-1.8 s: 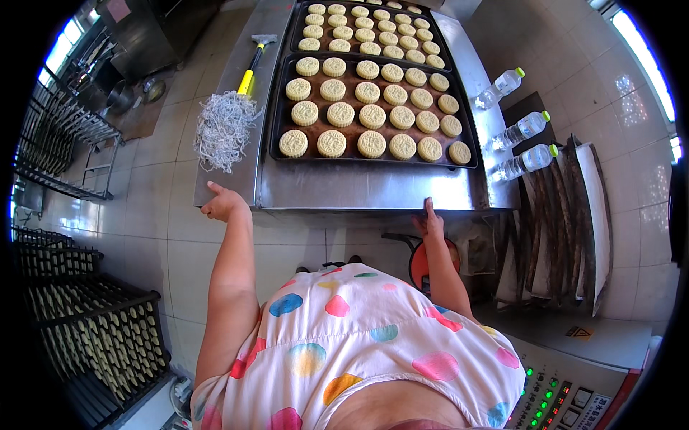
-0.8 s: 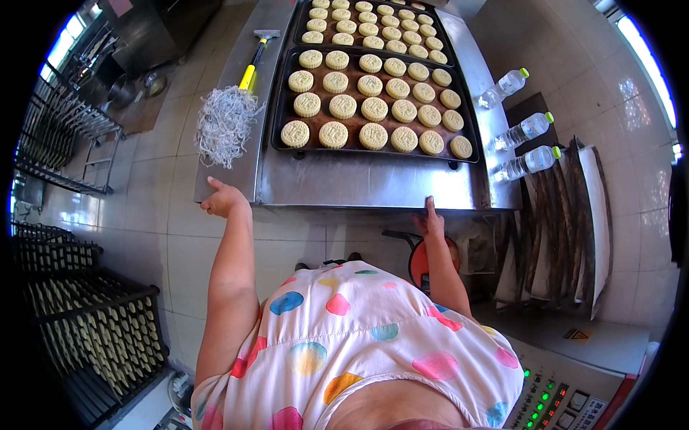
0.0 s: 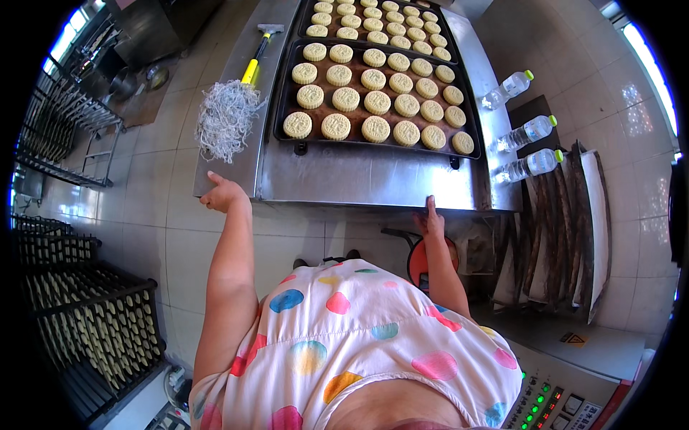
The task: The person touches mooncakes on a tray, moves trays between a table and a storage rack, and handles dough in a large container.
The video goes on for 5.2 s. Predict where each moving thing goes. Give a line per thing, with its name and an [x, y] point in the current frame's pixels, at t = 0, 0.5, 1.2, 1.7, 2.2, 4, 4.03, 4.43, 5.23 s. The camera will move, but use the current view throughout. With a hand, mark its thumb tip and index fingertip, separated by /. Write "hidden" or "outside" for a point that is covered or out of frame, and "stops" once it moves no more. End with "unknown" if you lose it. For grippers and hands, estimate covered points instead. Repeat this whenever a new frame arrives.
left hand: [211, 173]/[208, 198] [210, 173]/[207, 199] [213, 172]/[209, 196] [214, 171]/[207, 196] [209, 172]/[206, 198] [208, 368]/[212, 363] [205, 365]/[210, 360] [143, 358]/[148, 352] unknown
right hand: [431, 197]/[423, 205] [430, 197]/[423, 202] [434, 196]/[426, 205] [433, 195]/[426, 198] [428, 200]/[421, 207] [190, 294]/[191, 294] [182, 296]/[184, 296] [120, 299]/[123, 300] unknown

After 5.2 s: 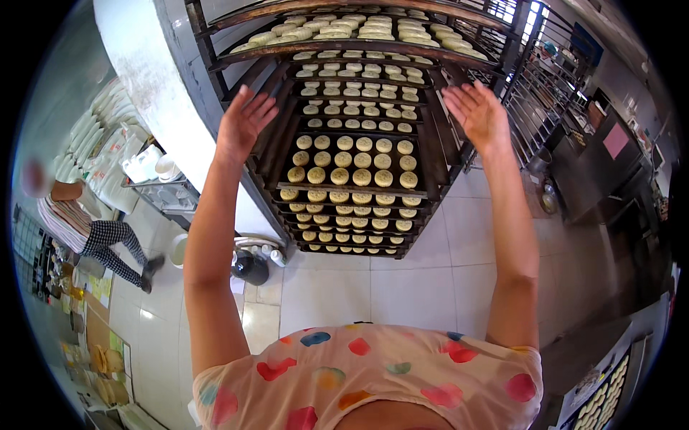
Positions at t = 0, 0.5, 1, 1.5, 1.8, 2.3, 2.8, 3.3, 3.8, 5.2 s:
dark baking tray of mooncakes: [358, 43] [354, 38] [343, 55] [377, 178] [416, 304] [364, 230] [353, 245] [358, 241] [367, 236] [402, 255]
round pale mooncake: hidden hidden hidden [468, 98] [498, 266] [485, 214] [483, 222] [476, 216] [475, 212] [490, 184]
round pale mooncake: hidden hidden hidden [417, 84] [462, 243] [447, 194] [449, 199] [442, 199] [438, 197] [457, 170]
round pale mooncake: hidden hidden hidden [300, 111] [371, 236] [346, 149] [337, 170] [335, 181] [335, 174] [352, 155]
left hand: [243, 91]/[257, 93] [249, 36]/[262, 37] [172, 85]/[212, 68] [178, 158]/[206, 144] [258, 202]/[286, 203] [271, 115]/[294, 127] [251, 142]/[279, 148] [249, 158]/[277, 163] [247, 146]/[271, 156] [266, 175]/[276, 195]
right hand: [478, 85]/[464, 87] [463, 41]/[449, 41] [518, 76]/[500, 72] [513, 320]/[524, 282] [503, 413]/[509, 386] outside/[471, 419] outside outside/[470, 409] outside/[451, 402] [360, 380]/[351, 378]

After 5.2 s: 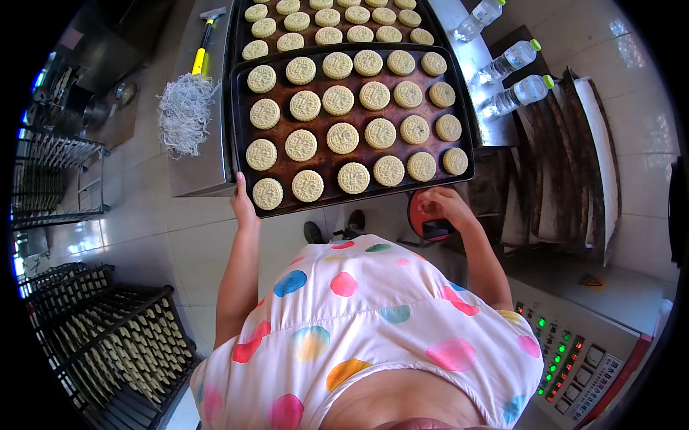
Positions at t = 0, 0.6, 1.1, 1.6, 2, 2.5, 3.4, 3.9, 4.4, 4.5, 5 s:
left hand: [240, 173]/[249, 176] [239, 173]/[251, 174] [237, 171]/[250, 174] [235, 168]/[249, 173] [234, 166]/[244, 169] [235, 163]/[249, 171] [229, 170]/[239, 176] stops
right hand: [428, 191]/[423, 195] [365, 79]/[371, 75] [369, 70]/[375, 68] [459, 245]/[456, 242] [433, 219]/[433, 212] [418, 211]/[419, 202] [395, 68]/[397, 42] [394, 69]/[386, 48] [383, 65]/[383, 40] [372, 69]/[371, 42] [359, 69]/[356, 47]

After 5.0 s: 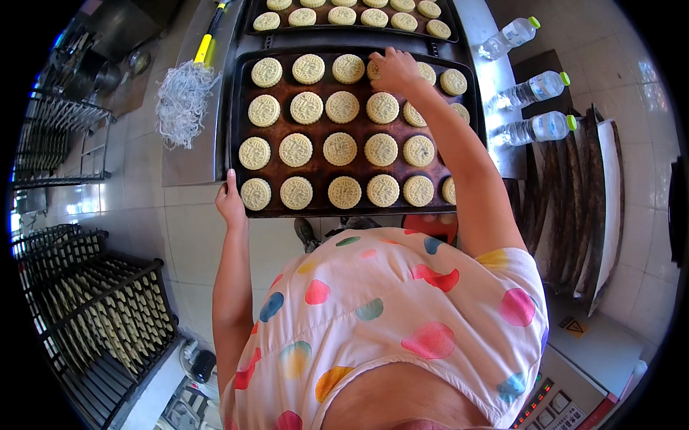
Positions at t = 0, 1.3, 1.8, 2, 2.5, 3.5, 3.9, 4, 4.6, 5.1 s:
dark baking tray of mooncakes: [356, 131] [347, 120] [353, 126] [356, 131] [358, 128] [367, 117] [348, 108] stops
round pale mooncake: [307, 107] [305, 106] [305, 105] [305, 105] [304, 104] [301, 90] [297, 84] [297, 84] hidden hidden
left hand: [230, 171]/[240, 177] [240, 167]/[245, 176] [236, 166]/[245, 174] [238, 182]/[250, 181] [264, 208]/[269, 202] [257, 192]/[261, 188] [278, 213]/[284, 207] [281, 227]/[285, 222] [284, 283]/[283, 286] [263, 309]/[263, 310]
right hand: [376, 82]/[376, 58] [300, 119]/[303, 94] [382, 129]/[388, 123] [445, 193]/[440, 202] [436, 206]/[436, 197] [433, 192]/[433, 191] [412, 209]/[404, 204] [399, 216]/[391, 213] [380, 208]/[380, 207] [326, 225]/[328, 225]

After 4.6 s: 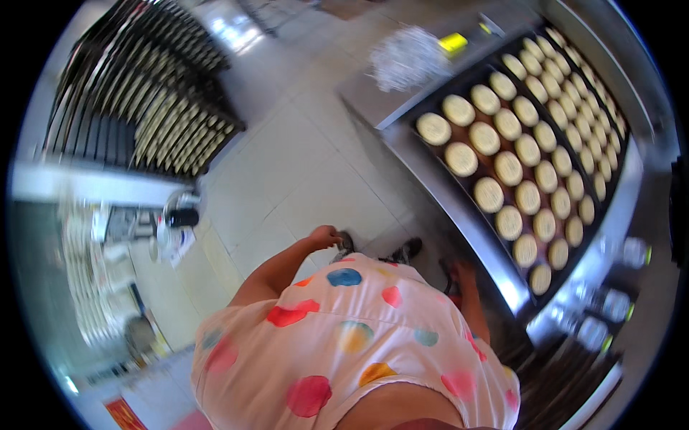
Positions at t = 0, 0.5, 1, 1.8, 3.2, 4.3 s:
dark baking tray of mooncakes: hidden hidden hidden hidden [63, 92] [95, 128]
left hand: [341, 240]/[336, 241] [301, 239]/[298, 240] [236, 232]/[243, 232] [117, 177]/[122, 175] [50, 125]/[53, 119] [83, 152]/[92, 140]
right hand: [451, 268]/[451, 268] [411, 238]/[411, 240] [326, 173]/[329, 175] [148, 102]/[152, 100] [72, 56]/[77, 51] [96, 134]/[109, 114]

